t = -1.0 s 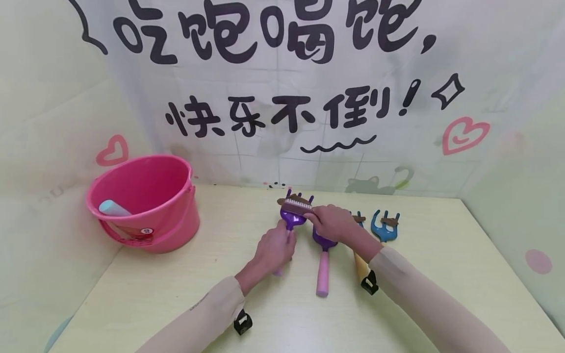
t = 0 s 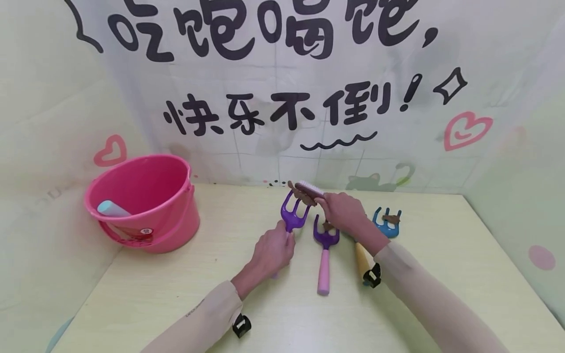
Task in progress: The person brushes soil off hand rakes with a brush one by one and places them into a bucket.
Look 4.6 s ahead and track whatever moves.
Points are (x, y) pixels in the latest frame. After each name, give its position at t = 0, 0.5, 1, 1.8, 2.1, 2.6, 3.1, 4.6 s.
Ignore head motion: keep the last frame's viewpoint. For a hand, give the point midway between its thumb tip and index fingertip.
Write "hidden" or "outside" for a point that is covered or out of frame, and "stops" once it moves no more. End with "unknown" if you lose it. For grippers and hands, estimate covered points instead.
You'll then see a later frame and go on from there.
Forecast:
brown brush with white bristles: (314, 194) (307, 197) (306, 204) (306, 199) (307, 198) (309, 197) (308, 198) (327, 198)
purple hand rake with pink handle: (287, 234) (287, 234) (287, 232) (286, 228) (286, 228) (287, 227) (284, 228) (209, 219)
left hand: (283, 234) (285, 232) (285, 231) (283, 229) (281, 229) (285, 226) (281, 228) (209, 221)
right hand: (311, 205) (303, 212) (303, 215) (305, 209) (305, 207) (307, 205) (307, 206) (326, 209)

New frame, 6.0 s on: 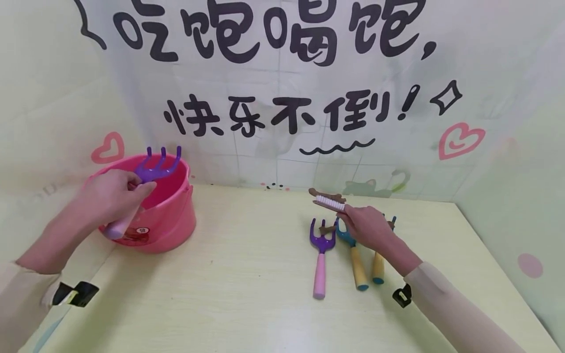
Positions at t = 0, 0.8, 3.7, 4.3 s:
purple hand rake with pink handle: (141, 189) (145, 195) hidden (128, 208)

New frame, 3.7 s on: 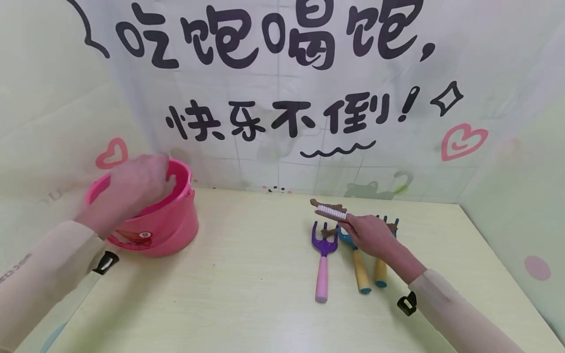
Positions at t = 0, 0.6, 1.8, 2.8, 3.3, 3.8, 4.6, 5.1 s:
brown brush with white bristles: (336, 215) (337, 211) (338, 211) (336, 213) (337, 213) (333, 213) (310, 213) (302, 214)
purple hand rake with pink handle: (324, 260) (324, 260) (326, 261) (318, 258) (310, 254) (295, 251) (280, 239) (281, 237)
right hand: (334, 228) (332, 222) (335, 223) (334, 226) (335, 227) (332, 228) (306, 225) (301, 227)

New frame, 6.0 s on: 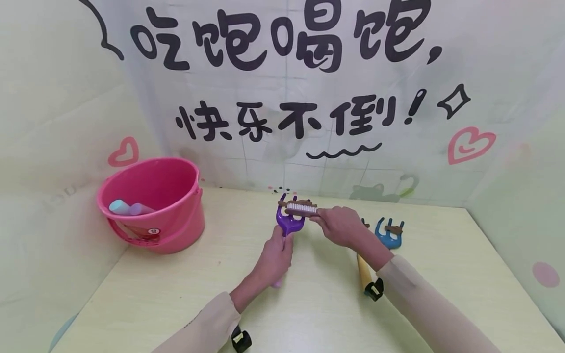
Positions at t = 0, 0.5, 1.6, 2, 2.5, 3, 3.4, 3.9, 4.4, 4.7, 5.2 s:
brown brush with white bristles: (307, 211) (308, 208) (309, 208) (308, 207) (311, 205) (314, 203) (318, 202) (312, 214) stops
right hand: (307, 221) (307, 216) (308, 219) (310, 216) (313, 215) (314, 213) (316, 213) (309, 222) (309, 225) (309, 224) (314, 222)

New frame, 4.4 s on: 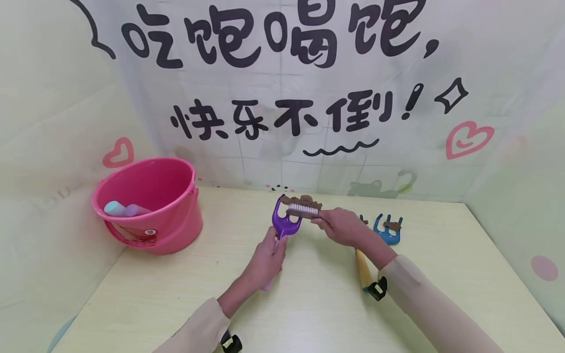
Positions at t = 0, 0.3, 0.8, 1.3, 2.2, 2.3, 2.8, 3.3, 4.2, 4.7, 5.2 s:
brown brush with white bristles: (308, 212) (308, 212) (310, 210) (325, 207) (343, 208) (343, 208) (347, 208) (348, 209) (347, 213) stops
purple hand rake with pink handle: (279, 240) (278, 242) (274, 240) (233, 236) (143, 200) (137, 198) (129, 193) (128, 193) (122, 185) (127, 186) (133, 189)
left hand: (279, 239) (278, 240) (273, 240) (235, 234) (149, 205) (143, 203) (138, 198) (137, 200) (127, 187) (128, 188) (137, 191)
right hand: (307, 224) (307, 223) (311, 220) (326, 217) (344, 220) (345, 220) (347, 221) (349, 223) (348, 227) (346, 228) (344, 229)

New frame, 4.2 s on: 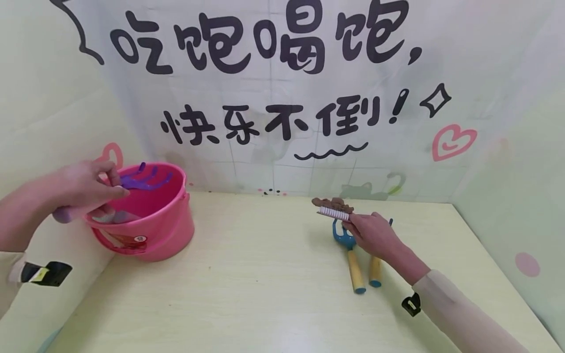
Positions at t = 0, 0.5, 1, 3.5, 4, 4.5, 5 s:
purple hand rake with pink handle: (111, 191) (116, 192) (123, 195) (141, 207) (138, 208) (134, 210) (129, 212)
left hand: (116, 194) (118, 194) (126, 197) (152, 215) unknown

